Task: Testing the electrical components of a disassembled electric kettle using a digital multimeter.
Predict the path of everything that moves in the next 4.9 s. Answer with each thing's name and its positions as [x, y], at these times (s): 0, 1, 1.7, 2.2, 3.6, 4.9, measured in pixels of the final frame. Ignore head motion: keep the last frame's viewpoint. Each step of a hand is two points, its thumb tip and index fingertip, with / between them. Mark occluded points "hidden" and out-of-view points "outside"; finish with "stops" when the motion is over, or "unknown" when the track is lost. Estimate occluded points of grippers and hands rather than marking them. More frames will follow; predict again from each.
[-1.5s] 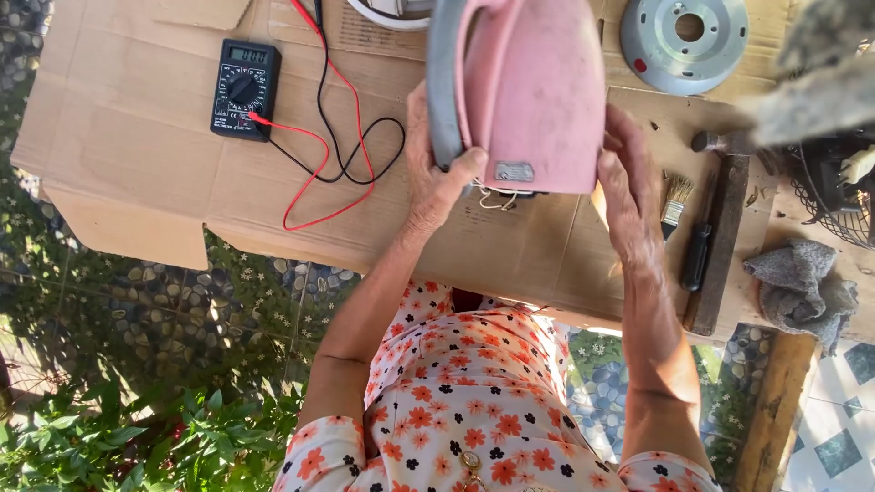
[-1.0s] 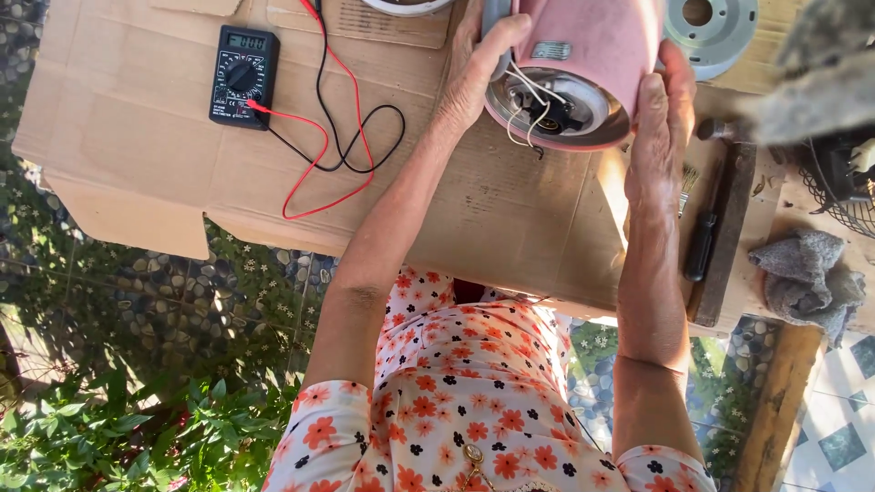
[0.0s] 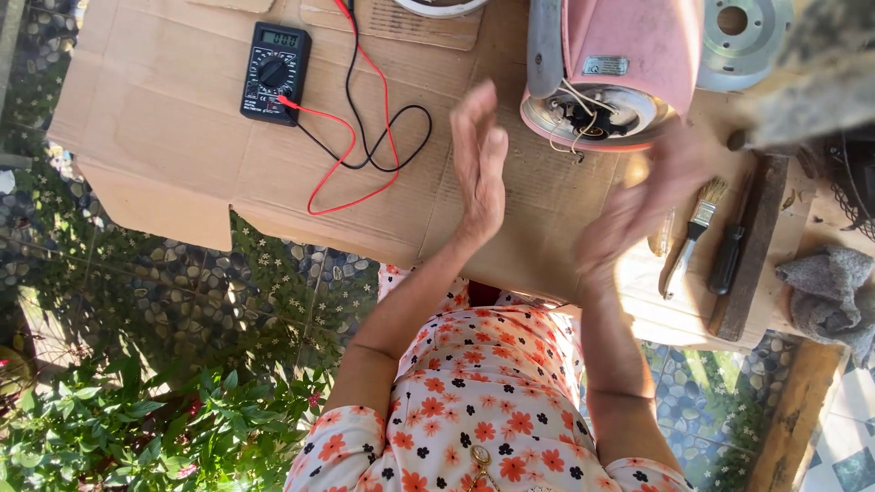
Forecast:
black digital multimeter: [275, 74] [279, 67] [387, 130] [429, 165] [421, 204] [453, 169]
red test probe: [340, 7] [340, 7] [340, 7] [340, 7] [392, 87] [507, 169]
black test probe: [350, 5] [350, 5] [350, 5] [350, 5] [403, 55] [534, 147]
left hand: [497, 125]/[488, 86] [312, 81]/[258, 61] [417, 145]/[346, 95] [397, 143]/[415, 133] [378, 190]/[412, 178] [430, 132]/[446, 132]

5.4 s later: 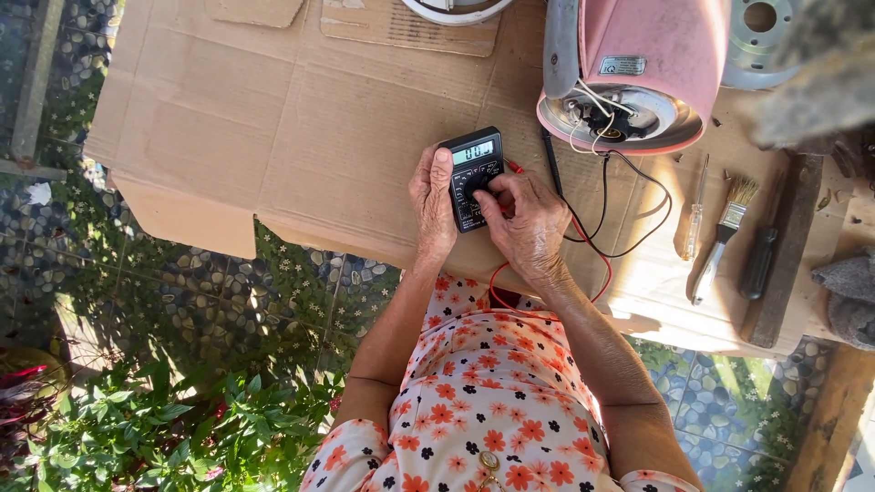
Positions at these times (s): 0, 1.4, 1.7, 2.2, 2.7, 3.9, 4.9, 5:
black digital multimeter: [476, 180] [480, 180] [485, 181] [484, 181] [488, 181] [489, 196] [485, 185] [486, 185]
left hand: [448, 152]/[463, 147] [453, 158]/[463, 149] [459, 157]/[469, 149] [459, 156]/[471, 150] [461, 156]/[475, 153] [462, 161]/[471, 164] [449, 167]/[463, 159] [448, 177]/[461, 163]
right hand: [476, 187]/[491, 183] [477, 192]/[495, 188] [483, 195]/[500, 192] [482, 195]/[498, 190] [484, 198]/[499, 182] [487, 206]/[486, 199] [496, 193]/[516, 191] [493, 197]/[515, 202]

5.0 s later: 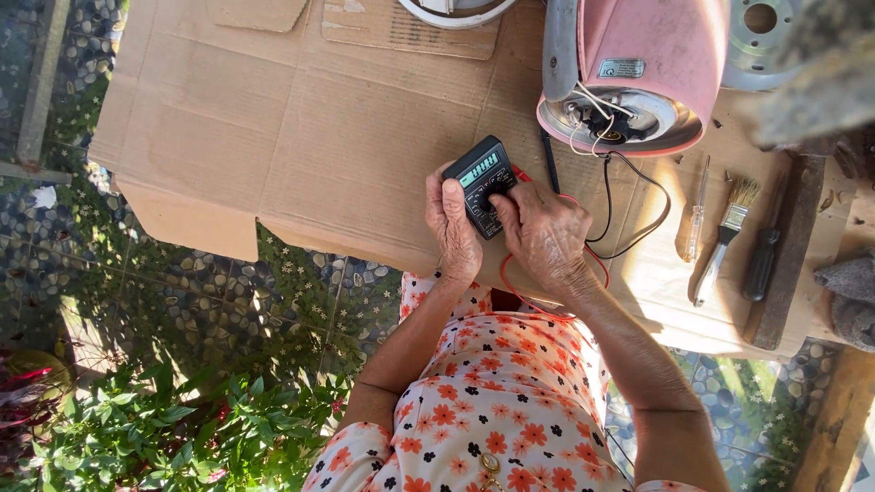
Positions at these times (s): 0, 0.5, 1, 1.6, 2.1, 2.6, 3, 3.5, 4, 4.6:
black digital multimeter: [487, 189] [489, 205] [487, 204] [480, 209] [479, 205] [483, 203] [482, 201] [485, 200] [487, 201] [492, 199]
left hand: [449, 181]/[462, 167] [445, 182]/[503, 157] [456, 181]/[503, 159] [444, 196]/[488, 164] [435, 180]/[484, 155] [438, 174]/[491, 153] [440, 173]/[494, 153] [444, 168]/[499, 152] [451, 169]/[503, 153] [458, 165]/[507, 151]
right hand: [494, 201]/[516, 206] [495, 214]/[508, 228] [492, 214]/[505, 226] [491, 213]/[499, 227] [481, 216]/[499, 234] [478, 219]/[504, 235] [480, 216]/[508, 232] [481, 218]/[505, 232] [486, 219]/[507, 230] [492, 220]/[510, 225]

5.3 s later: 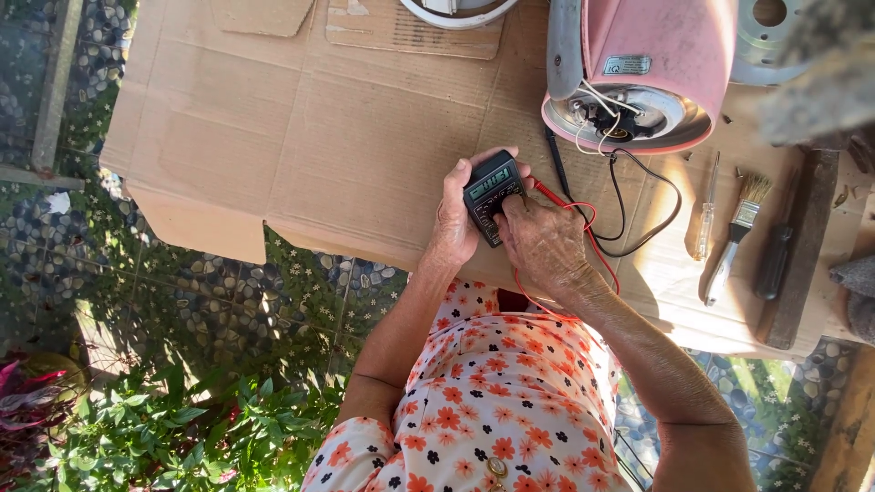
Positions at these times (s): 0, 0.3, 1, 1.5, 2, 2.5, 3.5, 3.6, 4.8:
black digital multimeter: [498, 197] [496, 195] [492, 194] [482, 193] [465, 184] [420, 145] [403, 121] [406, 122] [412, 136]
left hand: [465, 161]/[514, 147] [463, 158]/[513, 145] [457, 149]/[511, 141] [446, 142]/[498, 139] [421, 129]/[476, 128] [373, 94]/[412, 94] [360, 85]/[380, 62] [359, 88]/[384, 64] [378, 95]/[405, 81]
right hand: [500, 221]/[517, 223] [500, 218]/[515, 220] [494, 215]/[513, 217] [488, 213]/[507, 201] [480, 234]/[495, 178] [417, 197]/[449, 144] [416, 176]/[429, 122] [419, 177]/[432, 124] [428, 189]/[434, 146]

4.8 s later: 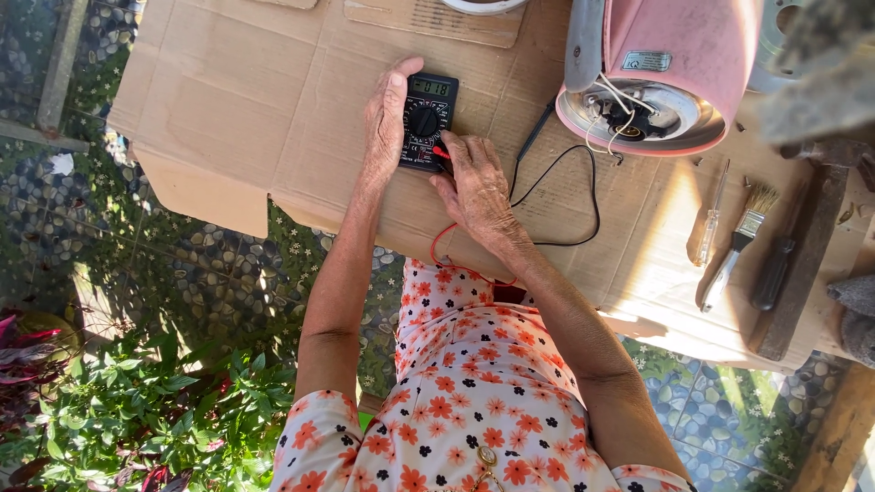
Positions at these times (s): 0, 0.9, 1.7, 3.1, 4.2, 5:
red test probe: [551, 180] [551, 180] [551, 180] [551, 202] [564, 177] [562, 151]
black test probe: [536, 131] hidden [544, 176] [595, 209] [634, 175] [619, 158]
left hand: [394, 76]/[422, 65] [555, 145]/[543, 119] [539, 197]/[539, 190] [552, 219]/[552, 197] [543, 193]/[557, 172] [539, 173]/[552, 153]
right hand: [436, 177]/[445, 134] [566, 175]/[562, 170] [538, 170]/[526, 174] [560, 198]/[561, 195] [642, 189]/[645, 174] [626, 174]/[627, 158]

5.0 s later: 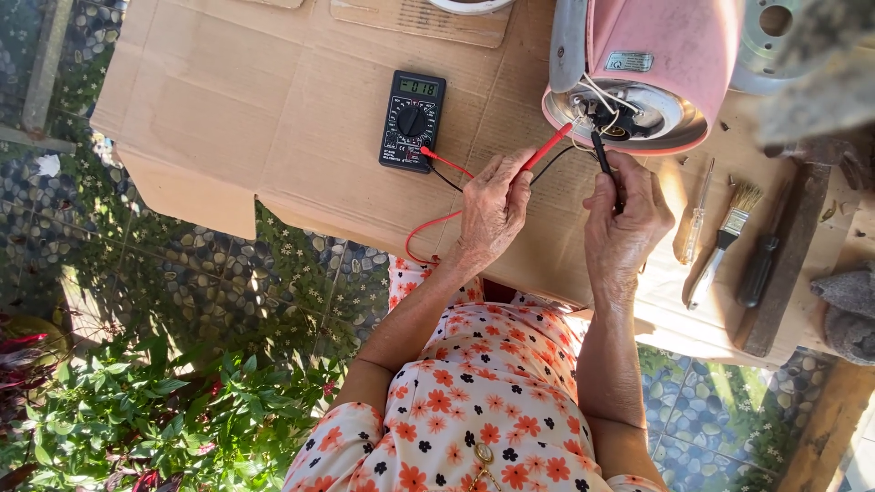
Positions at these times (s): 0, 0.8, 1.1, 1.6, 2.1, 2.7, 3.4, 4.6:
red test probe: [544, 150] [547, 155] [551, 149] [551, 146] [550, 146] [555, 148] [570, 148] [541, 149]
black test probe: [603, 157] [598, 151] [598, 151] [594, 149] [589, 152] [621, 153] stops
left hand: [524, 172]/[537, 152] [524, 179]/[538, 159] [528, 176]/[541, 155] [528, 178]/[543, 155] [529, 179]/[544, 157] [533, 180]/[548, 158] [546, 177]/[563, 157] [520, 174]/[535, 154]
right hand: [610, 172]/[610, 157] [607, 170]/[606, 153] [605, 169]/[603, 153] [599, 169]/[599, 151] [597, 168]/[595, 152] [626, 174]/[627, 160] [627, 167]/[627, 154] [630, 163]/[629, 146]

